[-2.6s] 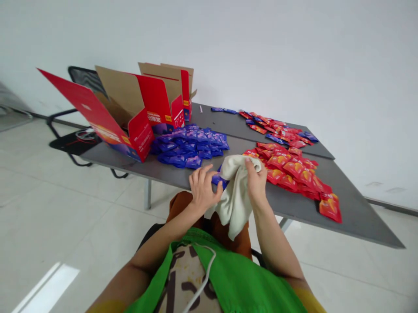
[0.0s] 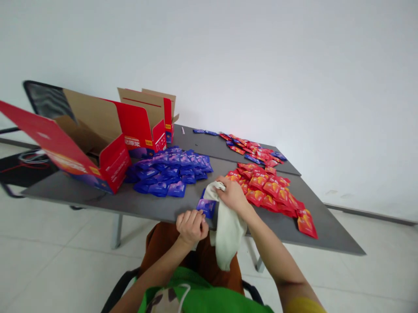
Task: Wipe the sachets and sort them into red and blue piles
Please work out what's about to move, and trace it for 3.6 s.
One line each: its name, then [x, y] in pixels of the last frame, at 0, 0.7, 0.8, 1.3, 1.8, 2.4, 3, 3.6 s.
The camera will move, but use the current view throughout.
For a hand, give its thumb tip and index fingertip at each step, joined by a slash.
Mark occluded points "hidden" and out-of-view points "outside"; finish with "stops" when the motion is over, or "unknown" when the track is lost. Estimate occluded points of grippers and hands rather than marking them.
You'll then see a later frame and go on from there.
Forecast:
white cloth: [227, 226] [231, 214] [229, 216] [237, 221] [197, 233] [213, 231] [217, 236] [219, 234]
blue sachet: [206, 209] [208, 196] [207, 197] [211, 202] [206, 196] [197, 212] [198, 210] [142, 153]
left hand: [202, 218]/[203, 216] [213, 211]/[204, 207] [207, 208]/[203, 208] [208, 213]/[204, 199] [199, 202]/[200, 200] [194, 203]/[199, 197] [196, 201]/[201, 197] [132, 162]/[132, 152]
right hand: [217, 187]/[215, 185] [229, 180]/[227, 179] [230, 184]/[228, 183] [242, 190]/[241, 188] [193, 210]/[191, 207] [202, 204]/[194, 196] [211, 203]/[202, 195] [219, 202]/[215, 198]

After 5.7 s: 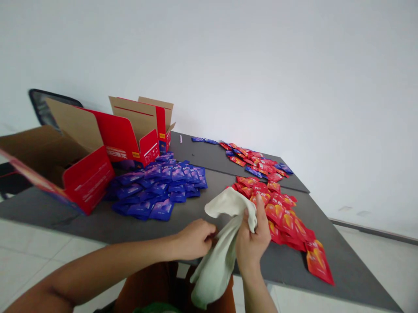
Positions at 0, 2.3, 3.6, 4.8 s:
white cloth: [221, 243] [212, 220] hidden [227, 260]
red sachet: [238, 161] [238, 161] [211, 229] [206, 222]
left hand: [212, 241]/[216, 248] [234, 159]/[235, 162] [227, 277]/[224, 240] [204, 259]/[212, 250]
right hand: [249, 213]/[260, 195] [210, 238]/[208, 219] unknown

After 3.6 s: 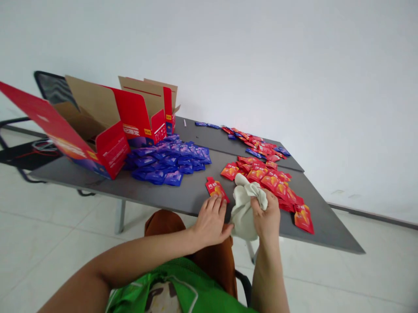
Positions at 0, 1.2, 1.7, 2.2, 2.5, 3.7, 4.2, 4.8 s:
white cloth: hidden [228, 215] [231, 207] [225, 204] [216, 195] [238, 205] [230, 206] [223, 195]
red sachet: [216, 190] [212, 187] [212, 187] [198, 191] [185, 189] [208, 196] [209, 197] [203, 186]
left hand: [229, 222]/[227, 199] [211, 213]/[216, 208] [210, 212]/[216, 206] [210, 212]/[215, 208] [205, 209]/[211, 206] [194, 203]/[214, 202] [210, 200]/[207, 187] [207, 195]/[205, 186]

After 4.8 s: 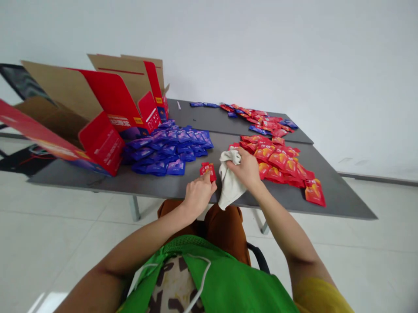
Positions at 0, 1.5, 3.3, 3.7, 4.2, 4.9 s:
white cloth: [230, 179] [214, 188] [212, 200] [221, 204] [230, 206] [229, 205]
red sachet: [208, 172] [203, 182] [202, 154] [245, 130] [240, 146] [244, 148]
left hand: [213, 181]/[210, 173] [203, 183]/[209, 179] [200, 162]/[200, 160] [236, 133]/[241, 129] [234, 144]/[236, 145] [241, 150]/[245, 147]
right hand: [229, 161]/[232, 153] [213, 171]/[218, 165] [212, 185]/[216, 179] [221, 184]/[227, 178] [231, 187]/[235, 182] [231, 186]/[234, 182]

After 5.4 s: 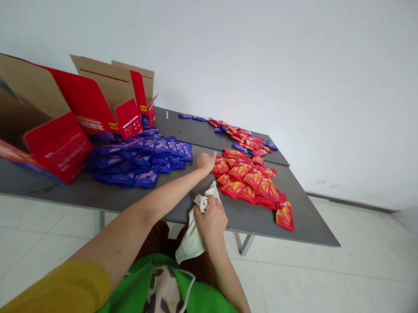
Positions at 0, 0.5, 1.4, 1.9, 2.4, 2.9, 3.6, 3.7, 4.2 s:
white cloth: [195, 228] [198, 226] hidden hidden [203, 189] [216, 218] [191, 190] [191, 187] [189, 211]
blue sachet: [219, 131] [219, 131] hidden hidden [228, 124] [190, 180] [176, 193] [178, 194] [181, 188]
left hand: [220, 155]/[213, 157] [210, 142]/[213, 144] [229, 129]/[231, 125] [228, 133]/[227, 132] [225, 123]/[225, 123] [178, 187]/[186, 181] [178, 204]/[173, 209] [178, 204]/[173, 209] [175, 207]/[170, 212]
right hand: [201, 205]/[206, 201] [202, 194]/[203, 190] unknown

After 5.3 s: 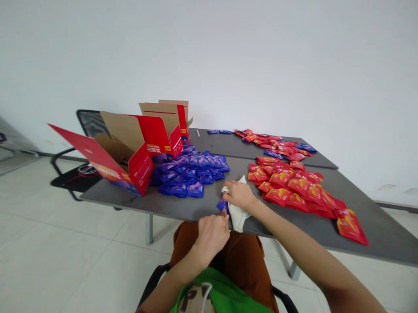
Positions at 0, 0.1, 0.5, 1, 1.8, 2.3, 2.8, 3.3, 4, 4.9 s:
white cloth: [237, 209] [239, 202] [240, 214] [238, 205] [245, 209] [248, 212] [270, 221] [236, 225] [237, 233] [242, 229]
blue sachet: [223, 206] [225, 205] [225, 206] [225, 206] [227, 206] [230, 203] [228, 185] [224, 214] [220, 220] hidden
left hand: [227, 214]/[223, 223] [228, 214]/[223, 224] [227, 215]/[222, 227] [227, 214]/[220, 227] [227, 211]/[221, 219] [231, 210]/[226, 206] [221, 194]/[225, 184] [228, 201]/[232, 202] [228, 210]/[230, 211] [184, 155]/[179, 159]
right hand: [227, 191]/[226, 187] [229, 187]/[230, 184] [231, 193]/[230, 187] [227, 190]/[228, 186] [231, 192]/[229, 188] [239, 184]/[238, 183] [262, 206]/[264, 205] [224, 198]/[225, 197] [222, 206]/[223, 205] [241, 203]/[244, 204]

